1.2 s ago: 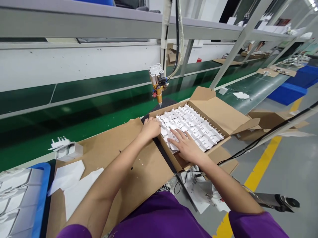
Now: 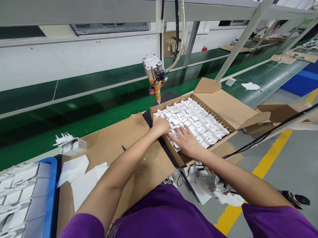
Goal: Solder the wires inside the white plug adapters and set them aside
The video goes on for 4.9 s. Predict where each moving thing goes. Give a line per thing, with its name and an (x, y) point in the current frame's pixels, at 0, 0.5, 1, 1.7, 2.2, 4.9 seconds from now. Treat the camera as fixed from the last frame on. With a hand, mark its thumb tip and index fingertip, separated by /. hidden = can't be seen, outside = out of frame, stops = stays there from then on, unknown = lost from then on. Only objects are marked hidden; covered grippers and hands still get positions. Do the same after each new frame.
long row of white plug adapters: (169, 130) (169, 124) (118, 136) (95, 138) stops
small bunch of white plug adapters: hidden hidden hidden hidden (159, 116) (124, 127)
left hand: (167, 128)/(167, 127) (154, 114)/(157, 110) (98, 140)/(103, 134) (94, 151)/(102, 151) (150, 139)/(154, 139) unknown
right hand: (180, 147)/(167, 133) (185, 138)/(167, 125) (132, 133)/(114, 135) (121, 123)/(110, 124) (164, 123)/(156, 116) (196, 136)/(193, 132)

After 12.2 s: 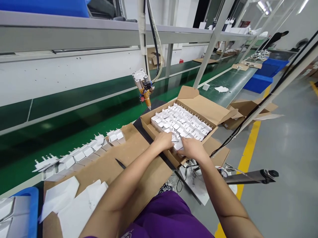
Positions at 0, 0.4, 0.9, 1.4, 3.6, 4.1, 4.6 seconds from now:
row of white plug adapters: (177, 141) (173, 143) (172, 144) (173, 133) (119, 148) stops
left hand: (172, 144)/(170, 138) (170, 142)/(165, 139) (169, 145)/(164, 143) (168, 136)/(159, 135) (158, 124)/(154, 121) (158, 124)/(154, 122) (147, 121)/(148, 119)
right hand: (179, 150)/(182, 144) (177, 154)/(180, 143) (177, 156)/(176, 143) (178, 143)/(177, 131) (167, 140)/(166, 120) (164, 136)/(168, 124) (168, 131)/(173, 117)

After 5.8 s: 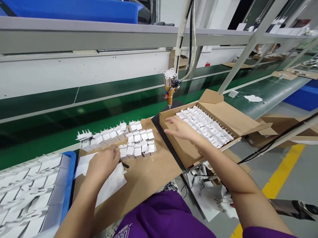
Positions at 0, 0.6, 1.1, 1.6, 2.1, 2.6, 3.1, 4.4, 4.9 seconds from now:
row of white plug adapters: (185, 119) (187, 119) (186, 121) (181, 125) (183, 118) (147, 168) (146, 163) (138, 154) (138, 154)
row of white plug adapters: hidden hidden hidden hidden (201, 144) (201, 144) (201, 144) (201, 140) (192, 141)
left hand: (115, 150)/(117, 152) (183, 117)/(183, 116) (184, 117)/(181, 115) (174, 122)/(171, 116) (170, 116)/(169, 109) (132, 178)/(129, 175) (135, 177)/(130, 176) (196, 133)/(197, 130) unknown
right hand: (165, 129)/(165, 120) (188, 126)/(191, 122) (187, 128)/(189, 123) (184, 130)/(185, 125) (187, 126)/(186, 114) (165, 167)/(154, 155) (159, 163)/(162, 143) (205, 148)/(211, 143) (197, 148)/(200, 140)

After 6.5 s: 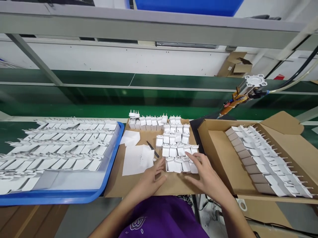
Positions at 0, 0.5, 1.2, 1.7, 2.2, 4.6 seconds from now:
pair of white plug adapters: (134, 120) (134, 120) (133, 119) (127, 127) (141, 181) (158, 163)
gold dispensing tool with hoses: (242, 95) (243, 94) (203, 83) (205, 99) (186, 130) hidden
left hand: (166, 174)/(164, 157) (137, 146)/(136, 140) (133, 125)/(126, 113) (128, 132)/(125, 126) (138, 193)/(132, 181) (165, 170)/(161, 161)
right hand: (189, 169)/(187, 152) (220, 103)/(244, 90) (179, 99)/(185, 93) (157, 129)/(167, 116) (158, 138)/(167, 128) unknown

